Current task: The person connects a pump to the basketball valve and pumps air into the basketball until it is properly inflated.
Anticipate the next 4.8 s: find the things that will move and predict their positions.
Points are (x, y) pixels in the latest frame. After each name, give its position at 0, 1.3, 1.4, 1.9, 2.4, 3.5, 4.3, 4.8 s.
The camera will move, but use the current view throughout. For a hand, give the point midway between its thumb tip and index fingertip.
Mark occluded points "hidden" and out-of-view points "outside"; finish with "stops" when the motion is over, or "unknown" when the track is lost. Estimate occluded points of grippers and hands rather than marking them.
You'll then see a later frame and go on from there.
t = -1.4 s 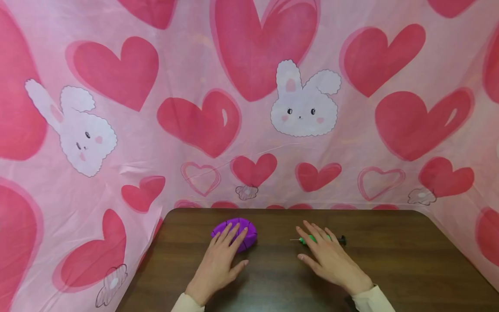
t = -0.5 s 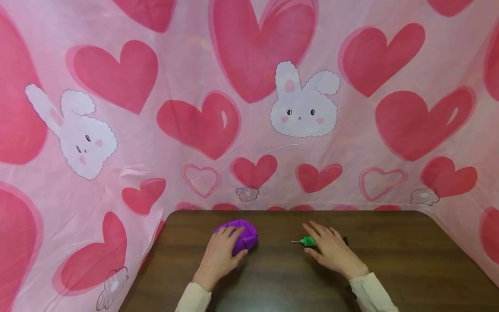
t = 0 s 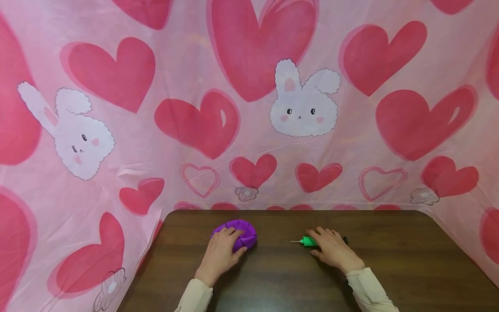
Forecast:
small purple basketball: (235, 236) (243, 246) (244, 247) (248, 257) (250, 264) (254, 268) (251, 273) (251, 274)
green hand pump with black plunger: (320, 242) (316, 245) (316, 245) (305, 249) (301, 253) (300, 260) (296, 263) (290, 265)
left hand: (245, 244) (245, 253) (245, 254) (250, 256) (252, 258) (265, 262) (269, 265) (269, 264)
right hand: (310, 247) (308, 250) (307, 250) (298, 252) (294, 257) (293, 265) (289, 273) (279, 274)

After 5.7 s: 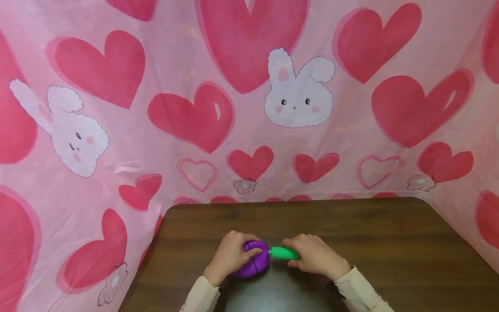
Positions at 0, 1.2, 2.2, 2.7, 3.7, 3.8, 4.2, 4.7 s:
small purple basketball: (248, 259) (233, 255) (234, 254) (233, 251) (231, 248) stops
green hand pump with black plunger: (289, 253) (288, 244) (293, 243) (292, 240) (288, 235) stops
left hand: (261, 250) (280, 248) (291, 248) (290, 245) (284, 241) stops
right hand: (287, 262) (294, 252) (294, 251) (308, 243) (317, 236) (321, 234) (337, 226) (339, 226)

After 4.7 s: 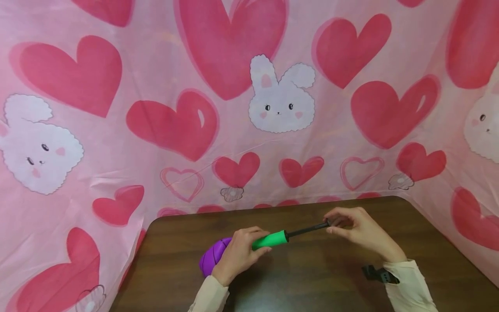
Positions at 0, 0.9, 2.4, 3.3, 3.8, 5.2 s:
right hand: (326, 228) (300, 238) (305, 236) (322, 226) (309, 232) (289, 242)

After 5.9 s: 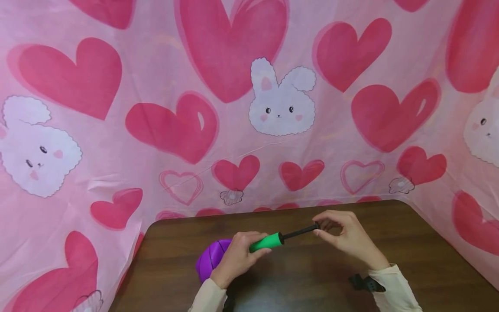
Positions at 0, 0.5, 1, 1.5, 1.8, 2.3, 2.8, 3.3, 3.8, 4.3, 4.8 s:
right hand: (314, 230) (319, 227) (305, 236) (290, 246) (289, 247) (290, 246) (310, 232) (319, 226) (303, 236) (288, 245) (289, 246)

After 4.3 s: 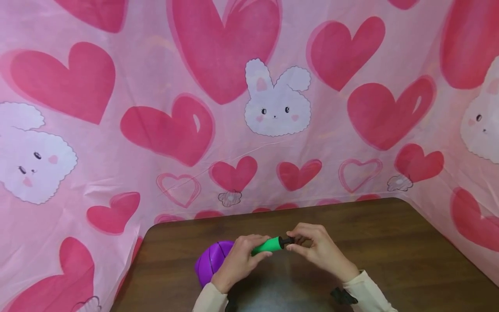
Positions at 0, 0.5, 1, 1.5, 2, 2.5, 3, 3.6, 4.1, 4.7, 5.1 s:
right hand: (286, 246) (287, 247) (299, 239) (318, 229) (311, 231) (289, 247) (289, 249) (307, 235) (318, 228) (292, 243) (286, 248)

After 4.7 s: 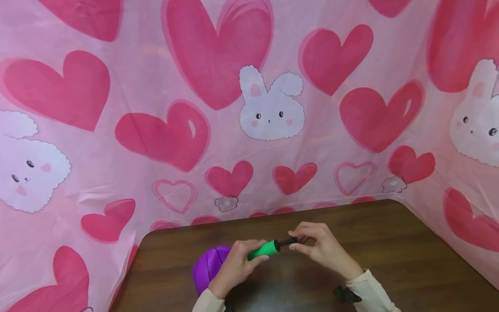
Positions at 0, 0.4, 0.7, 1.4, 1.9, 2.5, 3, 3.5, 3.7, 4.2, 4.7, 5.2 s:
right hand: (289, 246) (283, 251) (282, 250) (298, 238) (311, 231) (298, 237) (281, 251) (282, 250) (283, 248) (299, 237) (312, 231) (300, 238)

